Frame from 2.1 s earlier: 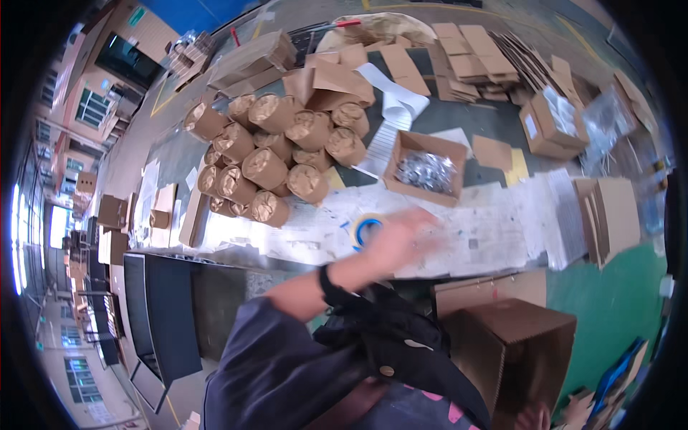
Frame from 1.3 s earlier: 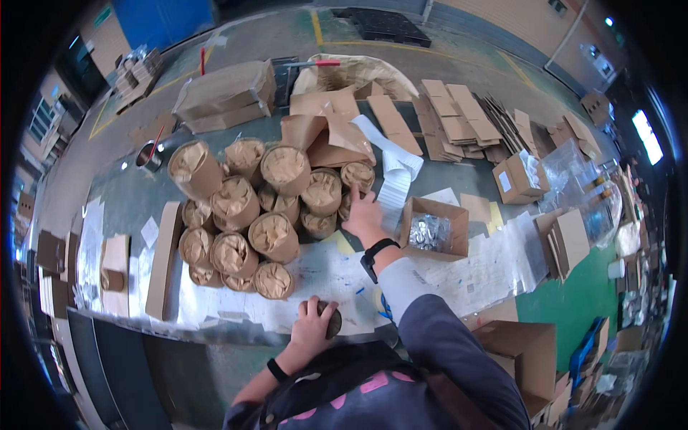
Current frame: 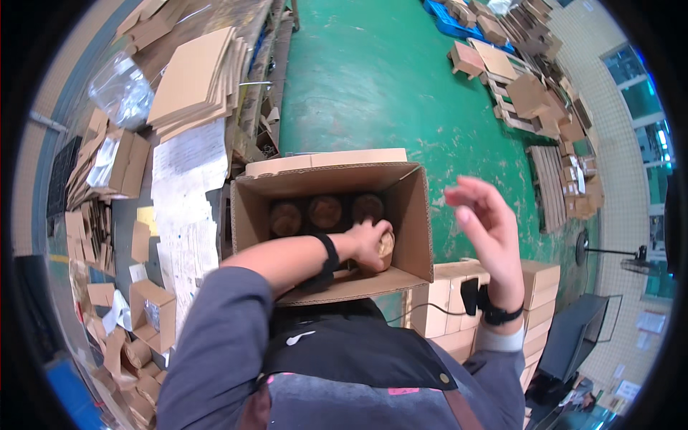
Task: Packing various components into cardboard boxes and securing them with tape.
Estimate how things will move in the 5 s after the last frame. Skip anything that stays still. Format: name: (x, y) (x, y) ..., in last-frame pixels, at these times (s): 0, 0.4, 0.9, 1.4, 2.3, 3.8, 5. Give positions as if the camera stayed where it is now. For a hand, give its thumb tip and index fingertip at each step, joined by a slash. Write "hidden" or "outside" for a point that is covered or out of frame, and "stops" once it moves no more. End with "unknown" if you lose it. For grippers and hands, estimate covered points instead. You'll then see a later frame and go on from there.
brown paper-wrapped cylinder: (380, 247) (325, 252) hidden hidden hidden hidden hidden
blue tape dispenser: (211, 356) (211, 357) (210, 358) (205, 397) (196, 399) stops
small cardboard box of bagged metal parts: (152, 315) (152, 315) (152, 315) (156, 334) stops
small cardboard box of white packets: (110, 161) (110, 161) (110, 161) (110, 161) (102, 190) (172, 275) (172, 275)
bunch of white packets: hidden hidden hidden hidden hidden (205, 245) (282, 276)
left hand: (377, 268)/(386, 229) (296, 271)/(299, 251) (227, 354)/(204, 351) (212, 393)/(196, 405) (115, 217)/(128, 206) (201, 263)/(191, 265) (257, 280)/(247, 256)
right hand: (454, 214)/(457, 180) (429, 254)/(419, 223) (151, 297)/(149, 291) (177, 347)/(173, 342) (113, 197)/(115, 185) (173, 260)/(161, 255) (276, 255)/(269, 233)

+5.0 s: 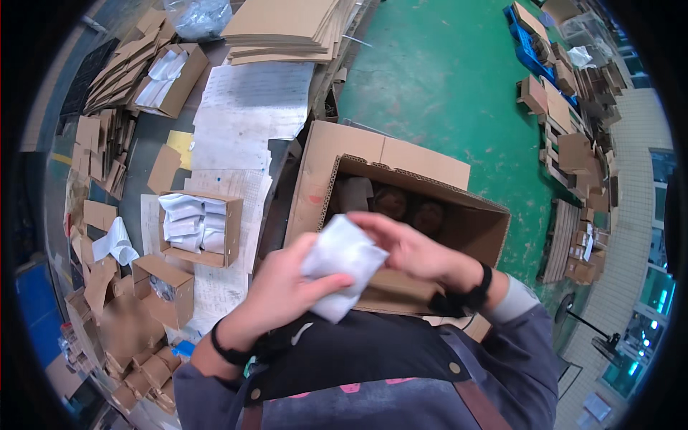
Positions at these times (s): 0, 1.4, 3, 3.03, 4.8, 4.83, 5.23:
bunch of white packets: (342, 266) (393, 213) stops
bunch of white packets: hidden hidden (217, 237) (231, 250) (278, 329) stops
left hand: (345, 281)/(328, 245) (181, 246)/(179, 245) (211, 230)/(188, 212) (229, 244)/(206, 222) (239, 281)/(244, 272) (242, 285)/(246, 276) (154, 277)/(150, 275)
right hand: (368, 255)/(353, 221) (360, 262)/(356, 272) (344, 244)/(338, 227) (344, 243)/(341, 226) (428, 248)/(434, 246) (425, 248)/(435, 249) (554, 319)/(557, 310)

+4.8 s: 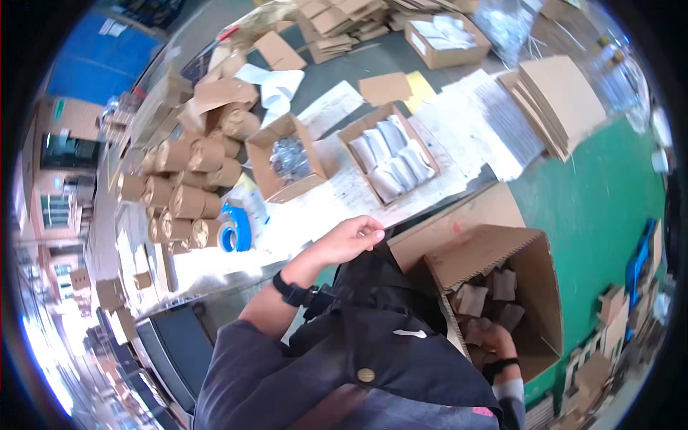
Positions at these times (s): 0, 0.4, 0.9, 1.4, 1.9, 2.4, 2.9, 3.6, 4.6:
small cardboard box of bagged metal parts: (287, 159) (272, 162) (270, 149) stops
long white label strip: (275, 87) (275, 87) (280, 89) (287, 88) (278, 83) (235, 1) (400, 210) (426, 253) (432, 265)
left hand: (374, 231)/(378, 227) (278, 145)/(273, 139) (288, 94)/(282, 114) (289, 85)/(288, 93) (297, 88)/(295, 98) (254, 11)/(264, 7) (389, 175)/(401, 161) (431, 209)/(447, 210) (426, 264)/(431, 227)
right hand: (481, 330)/(485, 337) outside outside (493, 424)/(499, 413) (413, 302)/(418, 294) (423, 287)/(427, 276) (414, 227)/(447, 181) (450, 277)/(469, 243) (483, 279)/(495, 257)

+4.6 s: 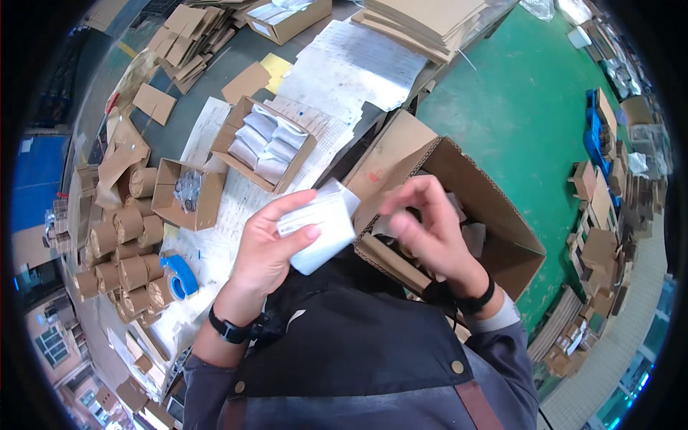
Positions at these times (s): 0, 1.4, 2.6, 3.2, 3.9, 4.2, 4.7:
long white label strip: (318, 227) (341, 240) (323, 227) (337, 235) (352, 226) (357, 231) (321, 206)
left hand: (312, 229)/(306, 191) (326, 233)/(345, 222) (314, 231)/(306, 204) (325, 239)/(322, 208) (306, 207)/(354, 217) (311, 204)/(362, 217) (276, 195)/(314, 193)
right hand: (390, 217)/(395, 189) (385, 251)/(376, 233) (416, 251)/(414, 235) (430, 221)/(436, 215) (395, 251)/(385, 214) (395, 251)/(387, 241) (445, 213)/(446, 208)

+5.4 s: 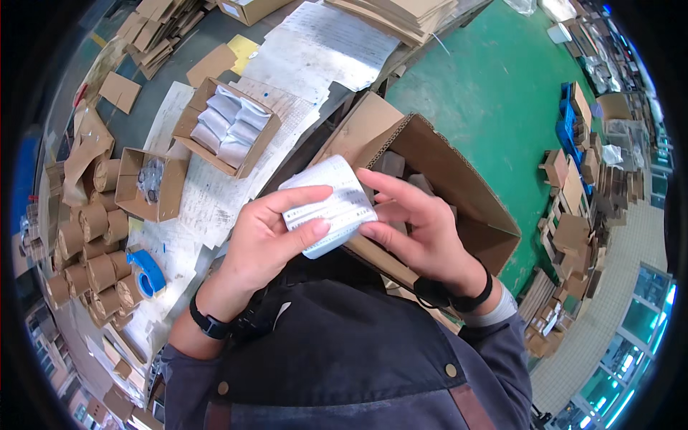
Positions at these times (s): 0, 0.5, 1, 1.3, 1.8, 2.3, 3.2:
long white label strip: (328, 205) (300, 184) (294, 199) (322, 206) (307, 195) (271, 176) (145, 107)
left hand: (321, 223)/(330, 196) (248, 173)/(287, 166) (275, 203)/(279, 169) (314, 236)/(316, 191) (245, 176)/(292, 177) (209, 164)/(255, 156) (137, 156)/(122, 147)
right hand: (368, 235)/(359, 186) (445, 219)/(443, 214) (438, 208)/(443, 200) (356, 232)/(356, 193) (409, 225)/(406, 219) (413, 248)/(418, 241) (550, 292)/(549, 283)

